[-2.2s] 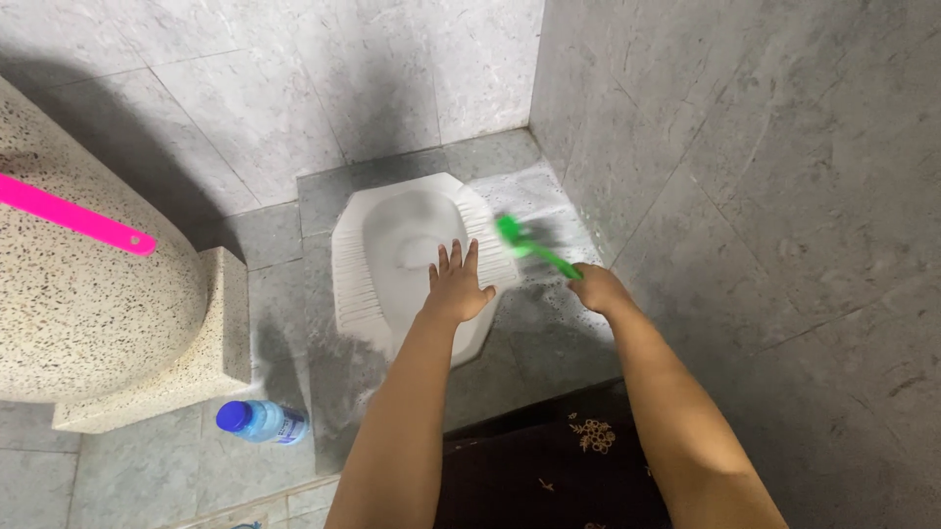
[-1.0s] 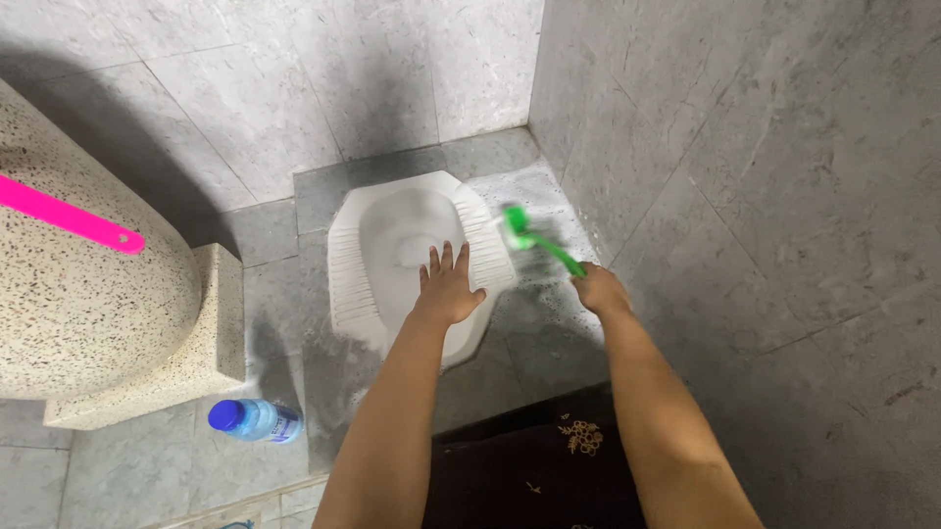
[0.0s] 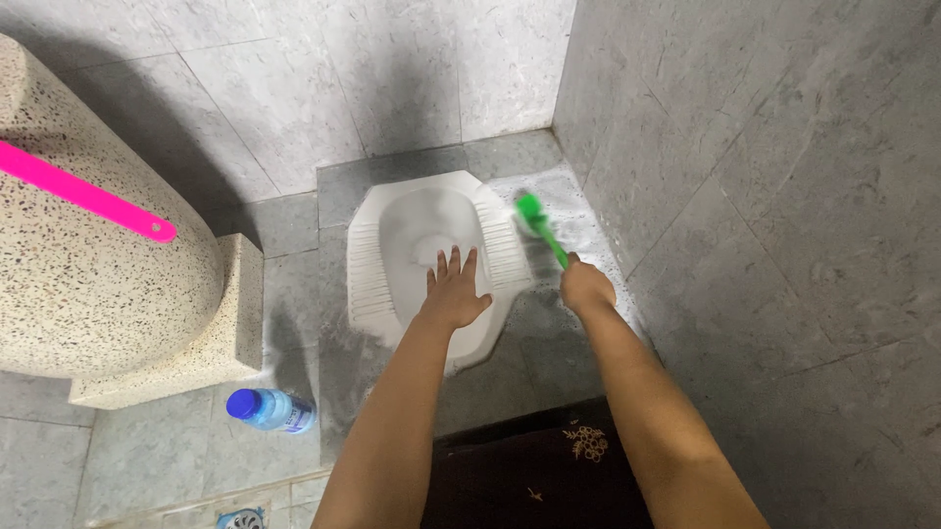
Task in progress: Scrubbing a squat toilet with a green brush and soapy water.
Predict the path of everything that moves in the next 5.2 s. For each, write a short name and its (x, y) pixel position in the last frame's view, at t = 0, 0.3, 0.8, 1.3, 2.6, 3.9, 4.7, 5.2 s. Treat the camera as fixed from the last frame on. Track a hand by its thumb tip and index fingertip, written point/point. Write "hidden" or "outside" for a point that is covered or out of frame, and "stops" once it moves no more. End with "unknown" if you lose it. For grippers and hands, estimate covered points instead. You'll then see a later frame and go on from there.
green toilet brush: (545, 232) (539, 242) (555, 242) (549, 256) (551, 253) (580, 249) (554, 253) (550, 243)
left hand: (490, 298)/(471, 248) (495, 296)/(477, 246) (506, 296)/(489, 246) (504, 294)/(483, 245) (505, 293)/(486, 244) (516, 291)/(496, 242) (523, 294)/(506, 244) (506, 299)/(490, 249)
right hand: (562, 275)/(565, 264) (561, 275)/(563, 263) (590, 280)/(591, 271) (580, 292)/(580, 276) (574, 289)/(576, 279) (614, 282)/(621, 269) (595, 290)/(594, 271) (574, 279)/(574, 267)

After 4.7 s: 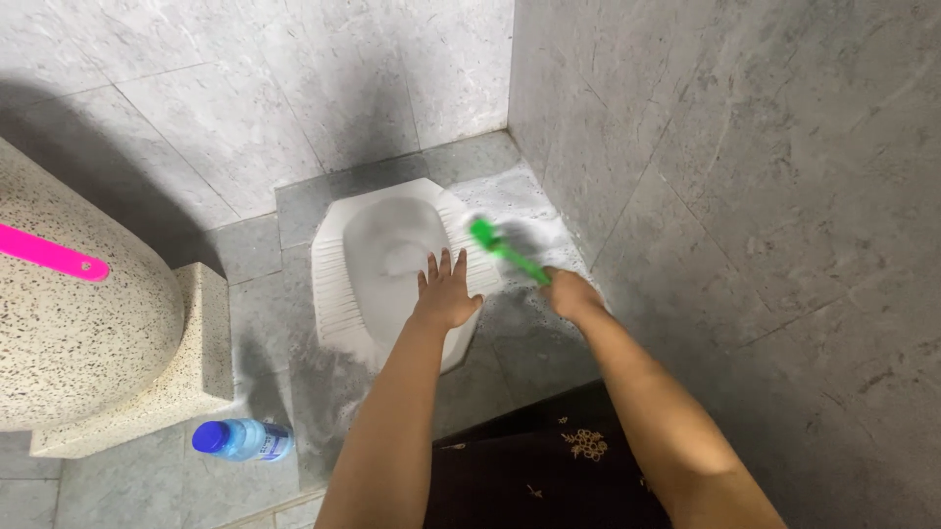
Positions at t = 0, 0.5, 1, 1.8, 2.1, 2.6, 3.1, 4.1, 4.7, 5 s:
green toilet brush: (510, 254) (506, 244) (501, 237) (546, 234) (547, 218) (477, 202) (451, 214) (419, 331) (444, 301) (446, 301)
left hand: (481, 298)/(461, 250) (464, 305)/(444, 257) (431, 309)/(405, 262) (461, 300)/(435, 252) (478, 292)/(454, 244) (408, 305)/(381, 266) (388, 332)/(359, 293) (381, 345)/(346, 299) (360, 353)/(319, 307) (376, 348)/(341, 303)
right hand: (553, 286)/(551, 268) (531, 277)/(531, 266) (532, 268)/(536, 260) (563, 268)/(571, 256) (566, 253)/(576, 246) (503, 231)/(506, 226) (478, 242)/(476, 232) (452, 331)/(461, 328) (480, 316)/(481, 312) (478, 314)/(479, 313)

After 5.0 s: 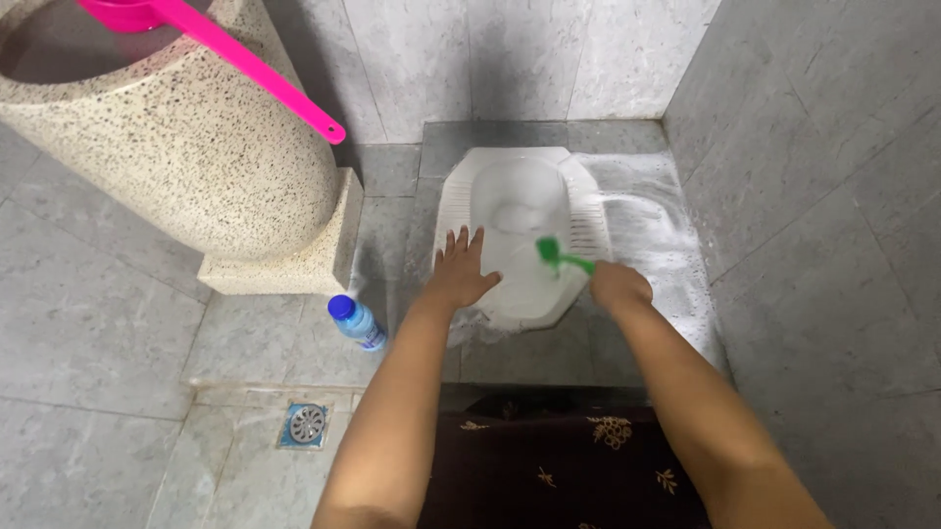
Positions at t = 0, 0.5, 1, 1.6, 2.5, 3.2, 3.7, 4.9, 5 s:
green toilet brush: (568, 259) (553, 247) (559, 241) (554, 240) (547, 261) (567, 263) (561, 270) (569, 269) (552, 280)
left hand: (498, 278)/(477, 227) (505, 271)/(483, 226) (474, 275)/(449, 231) (484, 269)/(460, 224) (490, 272)/(465, 225) (507, 273)/(485, 225) (509, 273)/(487, 225) (519, 275)/(496, 225) (519, 275)/(497, 226)
right hand: (598, 280)/(595, 281) (585, 263)/(590, 266) (585, 260)/(589, 267) (587, 258)/(589, 247) (589, 266)/(587, 266) (598, 279)/(599, 279) (599, 285)/(603, 291) (610, 288)/(608, 291) (595, 291)/(594, 291)

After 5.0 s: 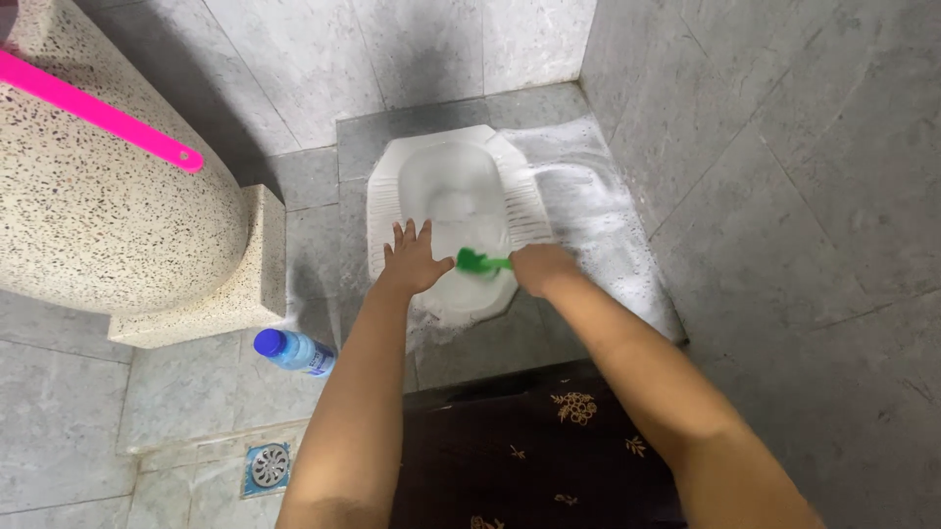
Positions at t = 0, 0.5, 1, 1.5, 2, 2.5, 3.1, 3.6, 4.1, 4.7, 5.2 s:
green toilet brush: (487, 263) (479, 264) (459, 242) (448, 221) (463, 236) (467, 229) (482, 228) (496, 218) (486, 264) (495, 242) (481, 262)
left hand: (453, 264)/(424, 221) (456, 262)/(428, 220) (433, 265)/(401, 225) (440, 272)/(412, 229) (440, 269)/(413, 227) (439, 267)/(412, 228) (437, 266)/(410, 226) (450, 259)/(421, 212) (453, 260)/(421, 208) (430, 271)/(395, 225) (434, 271)/(398, 223)
right hand: (528, 266)/(529, 266) (518, 260)/(520, 258) (496, 256)/(498, 251) (481, 241)/(485, 247) (496, 251)/(508, 250) (499, 237)/(492, 229) (517, 232)/(503, 220) (542, 236)/(523, 220) (532, 270)/(517, 254) (538, 249)/(521, 234) (530, 265)/(515, 251)

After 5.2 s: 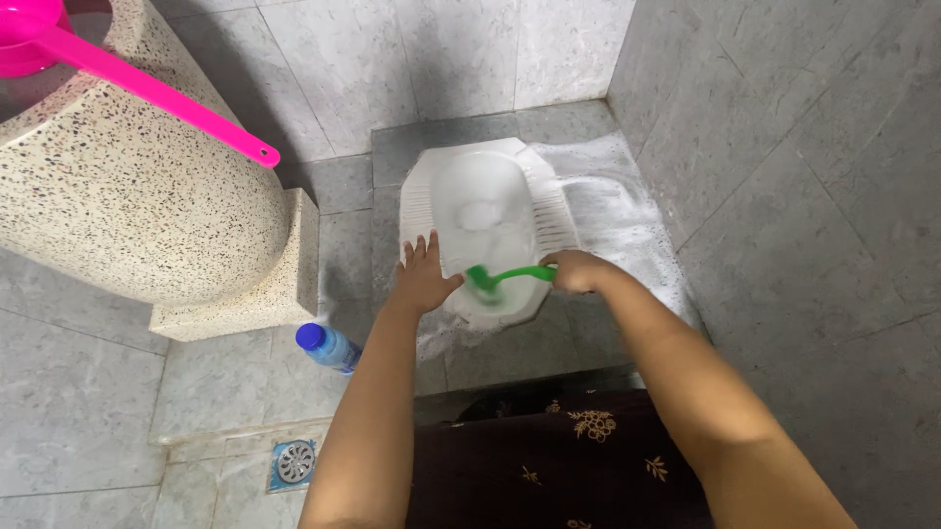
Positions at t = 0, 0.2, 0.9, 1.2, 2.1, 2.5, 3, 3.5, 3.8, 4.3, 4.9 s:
green toilet brush: (510, 273) (534, 267) (535, 262) (552, 251) (591, 257) (586, 267) (536, 249) (512, 250) (483, 236) (506, 252) (523, 251)
left hand: (464, 280)/(430, 231) (465, 279)/(431, 231) (507, 274)/(479, 222) (504, 271)/(475, 221) (556, 262)/(526, 208) (545, 264)/(518, 210) (479, 271)/(443, 224) (477, 272)/(444, 228) (462, 278)/(430, 236) (462, 278)/(431, 234) (454, 270)/(437, 229)
right hand: (559, 278)/(544, 264) (574, 284)/(563, 267) (576, 270)/(563, 259) (596, 267)/(583, 258) (647, 282)/(634, 254) (643, 284)/(625, 258) (582, 262)/(569, 248) (545, 261)/(545, 256) (523, 254)/(521, 255) (543, 257)/(545, 257) (558, 264)/(561, 262)

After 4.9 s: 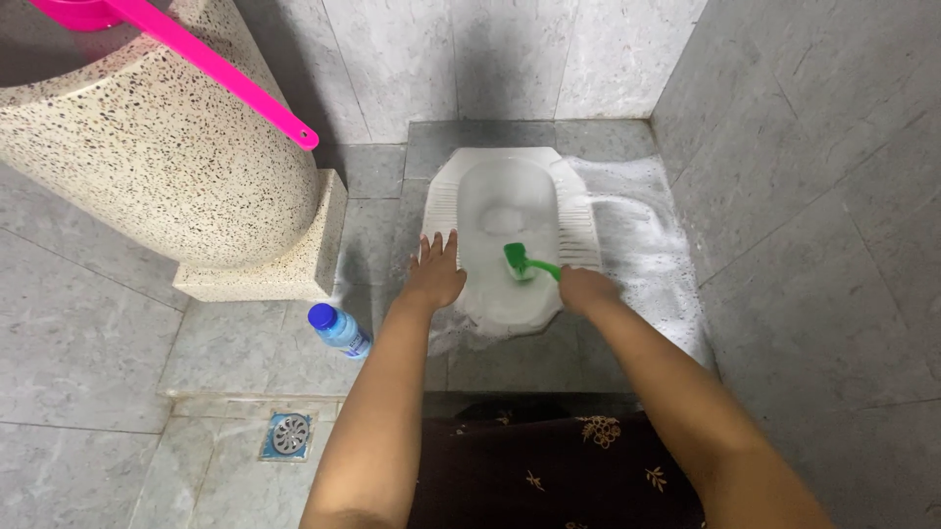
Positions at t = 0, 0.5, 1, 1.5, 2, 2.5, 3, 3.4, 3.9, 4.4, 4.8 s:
green toilet brush: (532, 263) (529, 265) (542, 233) (525, 242) (502, 245) (492, 233) (503, 258) (498, 256) (507, 276) (541, 240) (541, 235)
left hand: (461, 274)/(450, 230) (473, 278)/(450, 231) (470, 277)/(443, 223) (468, 274)/(440, 223) (448, 281)/(419, 233) (457, 278)/(430, 229) (461, 280)/(438, 230) (468, 279)/(442, 229) (478, 280)/(452, 227) (479, 285)/(457, 231) (469, 285)/(444, 232)
right hand: (566, 281)/(569, 279) (563, 283)/(565, 277) (574, 264)/(571, 244) (552, 263)/(557, 262) (528, 263)/(534, 259) (528, 259)/(529, 254) (534, 274)/(537, 272) (538, 275)/(538, 269) (547, 299)/(532, 278) (573, 265)/(559, 252) (574, 267)/(562, 243)

